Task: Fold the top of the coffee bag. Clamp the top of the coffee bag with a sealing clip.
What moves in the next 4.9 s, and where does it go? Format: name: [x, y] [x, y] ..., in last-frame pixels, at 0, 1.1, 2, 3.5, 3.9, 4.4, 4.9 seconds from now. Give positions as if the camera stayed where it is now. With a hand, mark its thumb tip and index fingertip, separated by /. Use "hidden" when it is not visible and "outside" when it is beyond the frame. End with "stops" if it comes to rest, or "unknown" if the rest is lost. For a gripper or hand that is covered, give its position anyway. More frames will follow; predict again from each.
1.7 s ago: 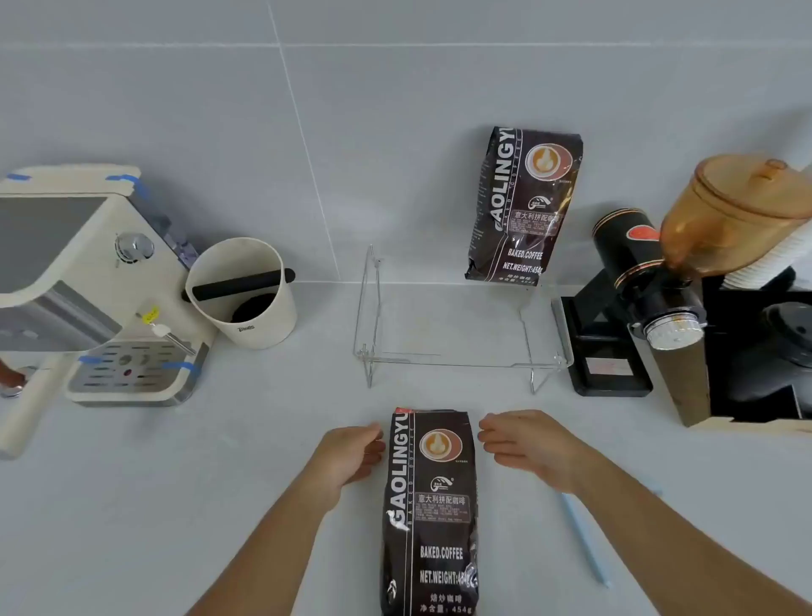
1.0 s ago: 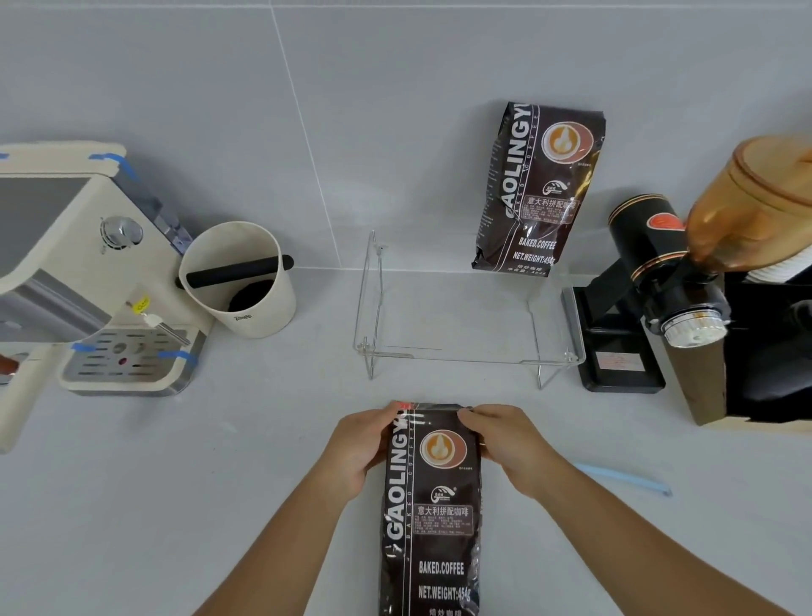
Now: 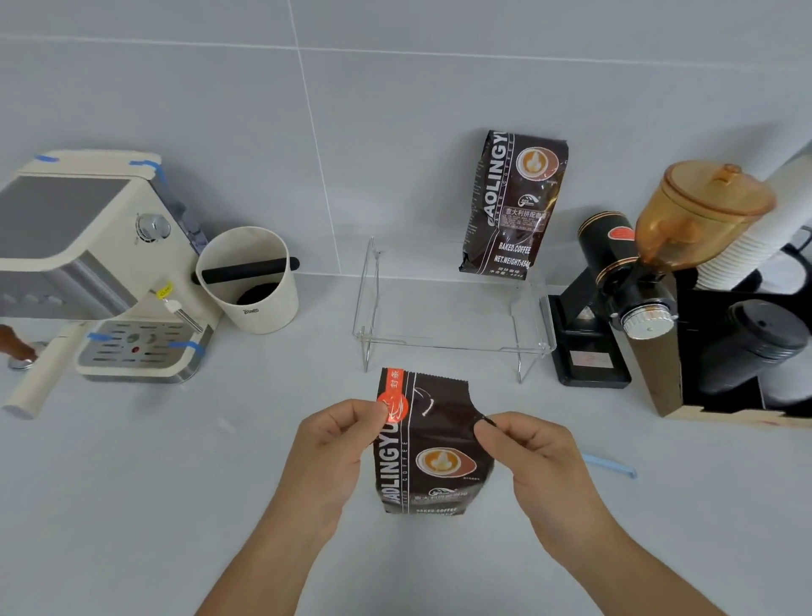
dark brown coffee bag: [431, 455] [458, 437] [449, 445] [449, 458] stops
light blue sealing clip: [599, 462] [599, 462] [599, 462] [599, 462] [599, 462] [599, 462] [553, 481]
left hand: [384, 407]/[395, 429] [417, 382]/[429, 390] [420, 385]/[423, 387] [422, 417]/[431, 416] [419, 422]/[430, 422] [413, 433]/[425, 429] [416, 433]/[434, 431]
right hand: [480, 426]/[467, 448] [494, 386]/[485, 400] [472, 394]/[465, 395] [473, 422]/[467, 421] [492, 422]/[485, 417] [583, 418]/[573, 413] [620, 468]/[608, 469]

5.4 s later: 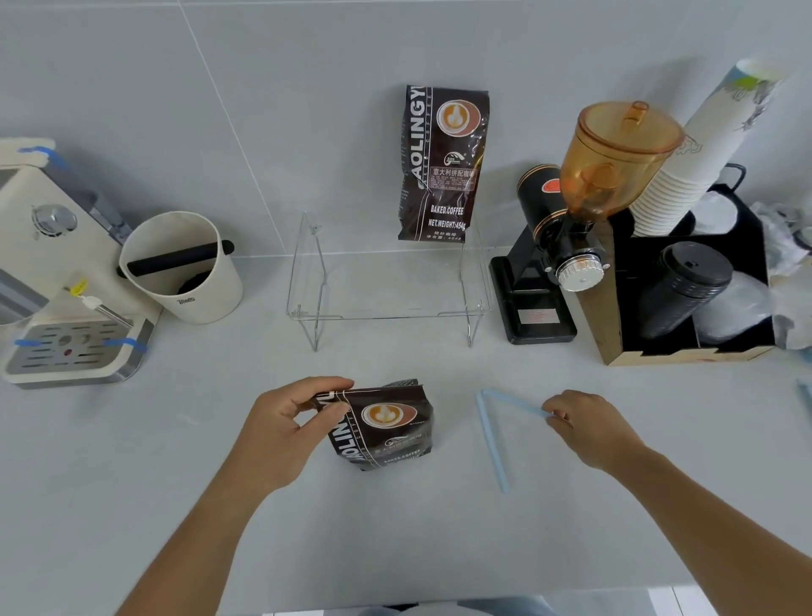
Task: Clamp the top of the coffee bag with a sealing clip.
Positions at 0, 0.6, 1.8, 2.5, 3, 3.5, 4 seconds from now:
light blue sealing clip: [491, 423] [399, 355] [296, 390] [342, 387] [352, 388] [332, 390] [351, 379]
left hand: [339, 406]/[354, 386] [334, 397]/[345, 383] [330, 396]/[336, 361] [369, 387]/[371, 357] [363, 385]/[364, 377] [334, 402]/[341, 378] [347, 437]/[346, 388]
right hand: [553, 417]/[551, 425] [491, 344]/[477, 336] [405, 433]/[390, 344] [417, 389]/[413, 366] [417, 384]/[417, 375] [424, 388]/[418, 376] [427, 423]/[412, 385]

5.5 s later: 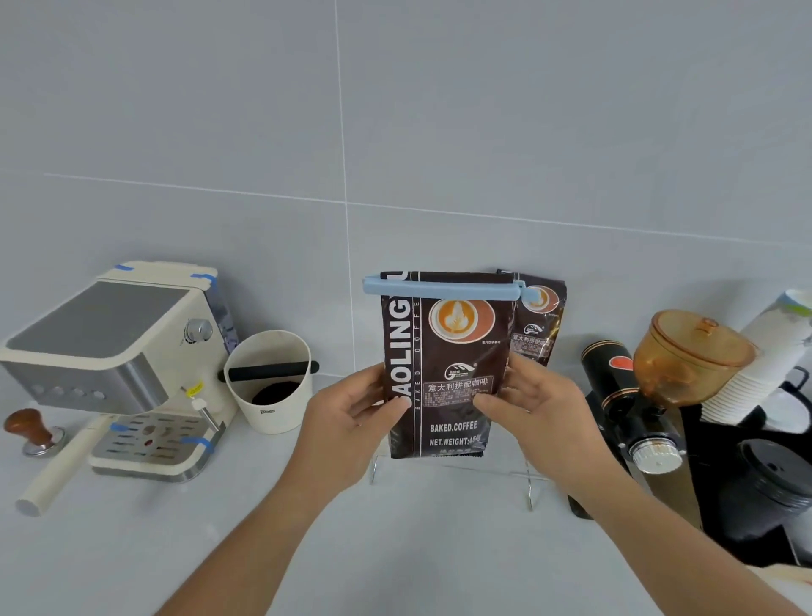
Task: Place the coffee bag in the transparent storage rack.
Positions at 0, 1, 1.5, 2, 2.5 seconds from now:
dark brown coffee bag: [445, 366] [436, 314] stops
light blue sealing clip: [449, 290] [442, 269] [438, 275] [439, 266] [437, 265]
left hand: [400, 406]/[406, 368] [408, 330]/[411, 307] [413, 343]/[405, 315] [412, 336]/[409, 311] [412, 334]/[407, 318]
right hand: [480, 399]/[479, 358] [453, 341]/[455, 314] [448, 345]/[450, 314] [450, 339]/[452, 309] [448, 335]/[441, 315]

